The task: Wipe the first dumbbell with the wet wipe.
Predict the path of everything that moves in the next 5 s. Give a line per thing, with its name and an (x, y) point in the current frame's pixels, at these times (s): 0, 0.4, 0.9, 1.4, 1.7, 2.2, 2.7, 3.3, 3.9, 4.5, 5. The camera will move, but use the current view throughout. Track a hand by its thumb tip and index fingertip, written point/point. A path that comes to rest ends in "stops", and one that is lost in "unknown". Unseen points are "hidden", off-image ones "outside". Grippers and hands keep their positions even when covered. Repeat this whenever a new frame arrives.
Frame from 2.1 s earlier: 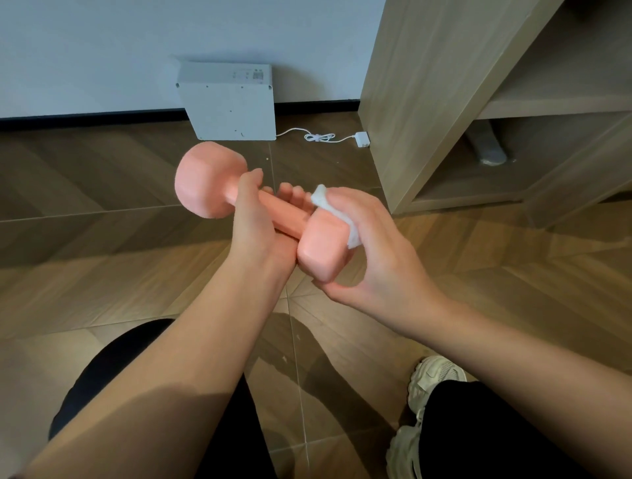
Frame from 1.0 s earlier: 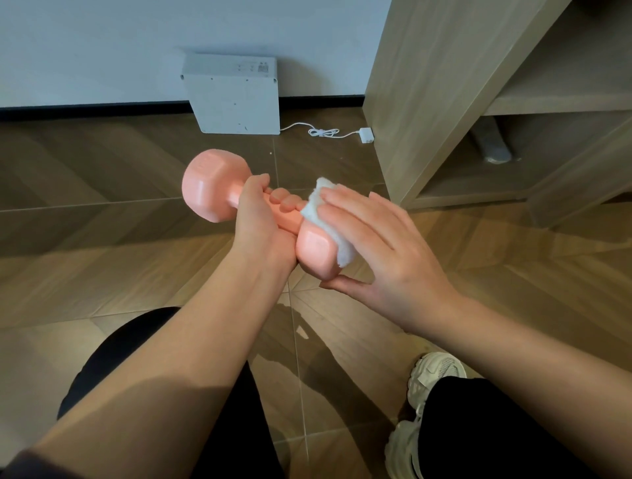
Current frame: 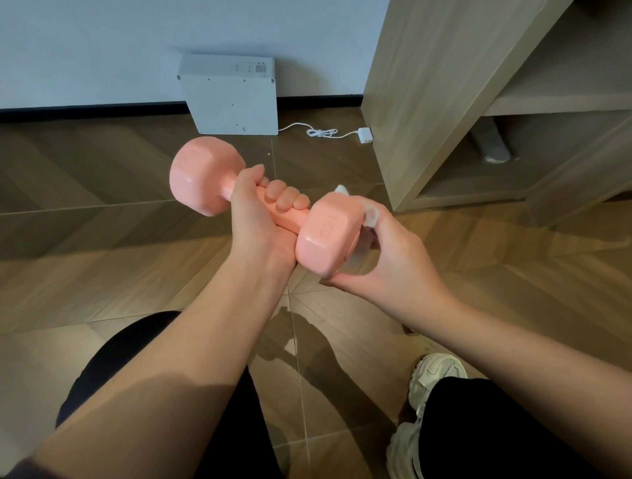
pink 1 kg dumbbell: (269, 203) (276, 203) (270, 215) (268, 211) (271, 213) (273, 203) (273, 218) (272, 211) (272, 206) (274, 218) (273, 210)
white wet wipe: (363, 212) (344, 205) (352, 211) (345, 207) (326, 230) (363, 203) (325, 234) (333, 225) (346, 203) (328, 233) (338, 218)
left hand: (271, 168)/(266, 189) (278, 160)/(288, 183) (279, 182)/(269, 200) (276, 179)/(267, 197) (282, 180)/(269, 198) (280, 168)/(273, 190) (285, 186)/(286, 197) (282, 181)/(273, 198) (281, 177)/(270, 195) (281, 186)/(281, 201) (284, 180)/(275, 200)
right hand: (314, 279)/(333, 195) (316, 265)/(334, 184) (306, 285)/(326, 197) (312, 280)/(324, 192) (323, 268)/(320, 206) (309, 285)/(343, 188) (317, 272)/(318, 209) (319, 274)/(329, 200) (311, 279)/(324, 189) (319, 276)/(321, 203) (317, 273)/(331, 194)

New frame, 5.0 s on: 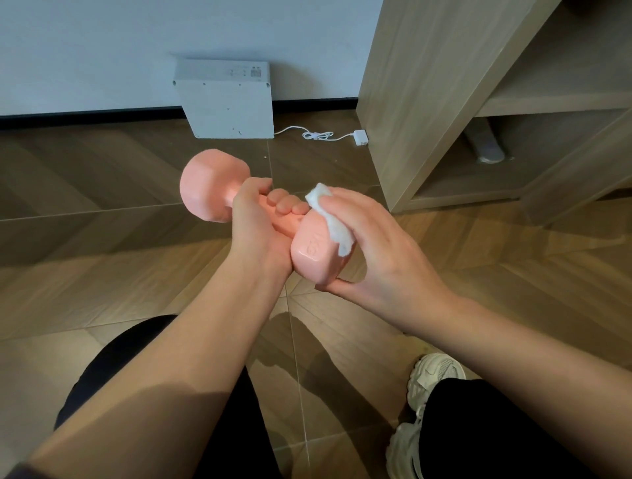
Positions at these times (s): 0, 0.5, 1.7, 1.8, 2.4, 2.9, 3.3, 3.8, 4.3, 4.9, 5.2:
pink 1 kg dumbbell: (269, 212) (275, 211) (267, 197) (273, 198) (287, 212) (297, 214) (294, 209) (291, 223) (292, 222) (305, 220) (305, 221)
white wet wipe: (332, 219) (328, 229) (348, 224) (353, 233) (334, 254) (334, 258) (346, 248) (341, 282) (333, 268) (345, 273) (339, 265)
left hand: (279, 182)/(270, 202) (281, 170)/(284, 192) (284, 169)/(266, 188) (294, 170)/(274, 189) (314, 192)/(295, 206) (325, 204)/(301, 213) (321, 182)/(297, 202) (315, 175)/(302, 196) (313, 182)/(300, 198) (334, 185)/(317, 207) (335, 185)/(312, 214)
right hand: (312, 274)/(325, 196) (333, 250)/(325, 198) (327, 266)/(320, 209) (330, 277)/(319, 227) (320, 304)/(311, 253) (320, 308)/(314, 264) (327, 300)/(320, 248) (326, 306)/(326, 261) (323, 309)/(323, 269) (325, 303)/(329, 272) (323, 310)/(319, 271)

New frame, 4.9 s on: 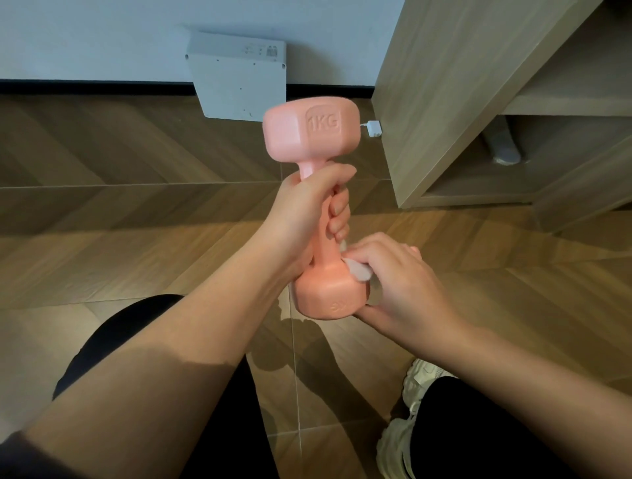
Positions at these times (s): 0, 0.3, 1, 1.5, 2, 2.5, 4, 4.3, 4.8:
pink 1 kg dumbbell: (321, 209) (321, 210) (312, 211) (313, 206) (319, 207) (322, 199) (324, 199) (310, 212) (315, 221)
white wet wipe: (357, 268) (352, 259) (355, 270) (352, 259) (352, 257) (367, 258) (367, 256) (356, 262) (359, 275)
left hand: (354, 175)/(335, 196) (355, 175)/(331, 204) (344, 162)/(329, 184) (343, 163)/(324, 187) (352, 168)/(329, 197) (351, 151)/(343, 174) (353, 154)/(347, 175) (332, 180)/(323, 187) (323, 175)/(321, 186)
right hand: (335, 297)/(341, 265) (332, 304)/(331, 264) (328, 309)/(342, 264) (321, 312)/(331, 263) (323, 307)/(334, 261) (325, 307)/(351, 259) (333, 295)/(354, 256) (333, 301)/(346, 261) (331, 307)/(352, 269)

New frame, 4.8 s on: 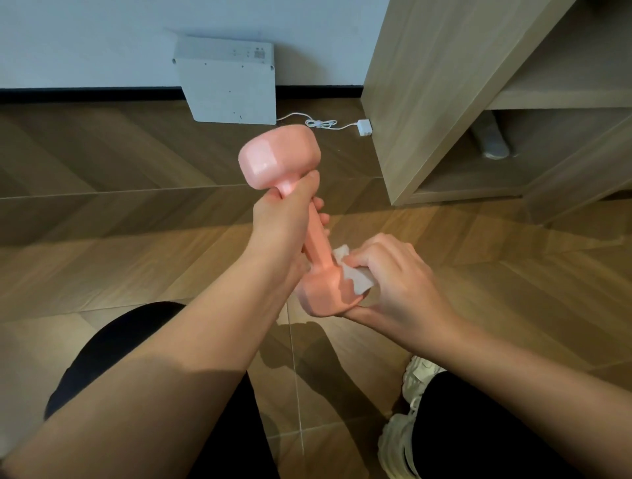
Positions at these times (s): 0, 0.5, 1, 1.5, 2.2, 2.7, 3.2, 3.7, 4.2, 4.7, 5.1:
pink 1 kg dumbbell: (308, 220) (310, 221) (312, 227) (309, 224) (304, 231) (310, 238) (320, 241) (322, 239) (327, 242) (321, 237) (319, 263)
white wet wipe: (354, 273) (350, 271) (349, 267) (342, 256) (370, 272) (366, 277) (361, 285) (341, 287) (336, 290) (365, 282) (373, 231)
left hand: (314, 174)/(313, 186) (325, 173)/(322, 187) (326, 182)/(323, 192) (331, 185)/(314, 193) (334, 194)/(322, 201) (344, 191)/(331, 203) (353, 192)/(342, 202) (353, 187)/(345, 198) (356, 189)/(351, 199) (350, 182)/(340, 197) (368, 213)/(364, 225)
right hand: (327, 306)/(346, 267) (321, 314)/(344, 273) (321, 312)/(349, 274) (319, 320)/(337, 277) (373, 258)/(358, 263) (355, 259)/(353, 258) (376, 282)/(338, 266) (324, 275)/(325, 283) (319, 270)/(320, 293) (368, 256)/(350, 253) (397, 203)/(401, 202)

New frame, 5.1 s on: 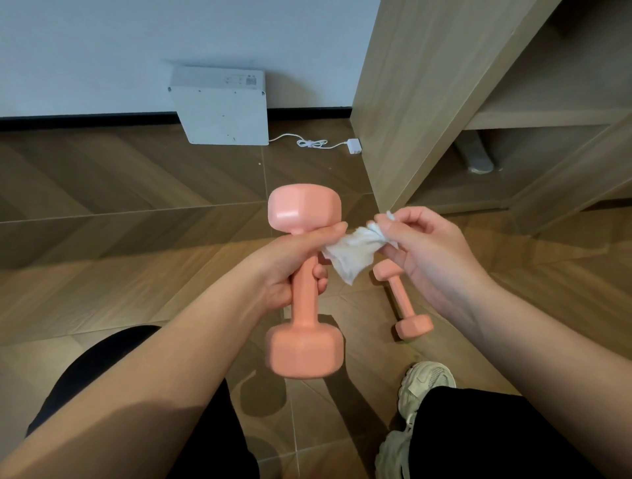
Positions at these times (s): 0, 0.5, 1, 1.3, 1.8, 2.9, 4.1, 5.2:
pink 1 kg dumbbell: (305, 281) (294, 274) (282, 260) (289, 239) (307, 253) (398, 186) (407, 213) (414, 205)
white wet wipe: (357, 249) (356, 255) (373, 241) (331, 267) (316, 300) (361, 214) (434, 167) (425, 172)
left hand: (351, 232)/(348, 243) (333, 249)/(346, 237) (320, 219)/(322, 218) (314, 194)/(325, 194) (338, 207)/(349, 210) (371, 242)/(378, 233) (378, 255)/(376, 243) (372, 233)/(378, 233)
right hand: (378, 222)/(383, 221) (362, 230)/(359, 250) (409, 229)/(405, 220) (347, 262)/(334, 263) (302, 289)/(311, 278) (350, 201)/(347, 211) (399, 161)/(405, 171) (416, 149)/(410, 155)

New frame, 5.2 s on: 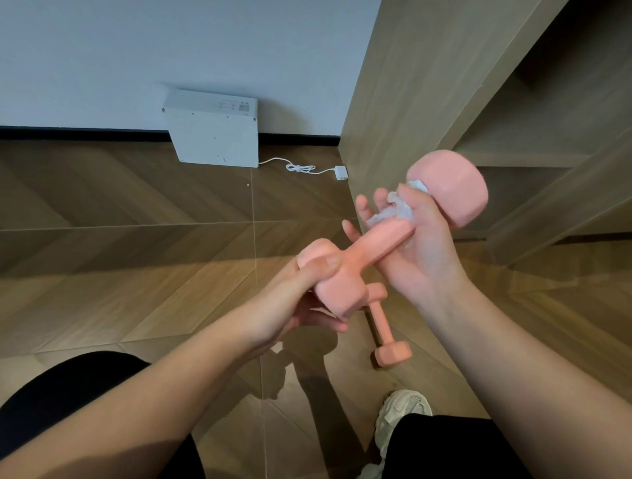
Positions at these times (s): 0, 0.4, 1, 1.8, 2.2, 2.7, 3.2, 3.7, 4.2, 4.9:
pink 1 kg dumbbell: (385, 237) (384, 225) (401, 231) (387, 211) (364, 184) (346, 192) (346, 203) (344, 200) (351, 223) (354, 269)
white wet wipe: (397, 206) (363, 231) (415, 207) (367, 221) (374, 222) (356, 237) (356, 253) (325, 258) (329, 244) (352, 274)
left hand: (344, 263)/(352, 262) (329, 252)/(358, 251) (347, 253)/(346, 247) (334, 241)/(341, 235) (302, 223)/(332, 229) (294, 225)/(320, 227) (300, 231)/(318, 235) (297, 229)/(321, 235) (311, 244)/(320, 250) (316, 283)/(312, 272)
right hand: (388, 185)/(384, 190) (322, 233)/(308, 236) (425, 167)/(406, 181) (326, 215)/(335, 234) (338, 208)/(334, 200) (336, 221)/(328, 223) (351, 232)/(339, 230) (336, 244)/(316, 227) (333, 257)/(325, 249) (355, 293)/(336, 273)

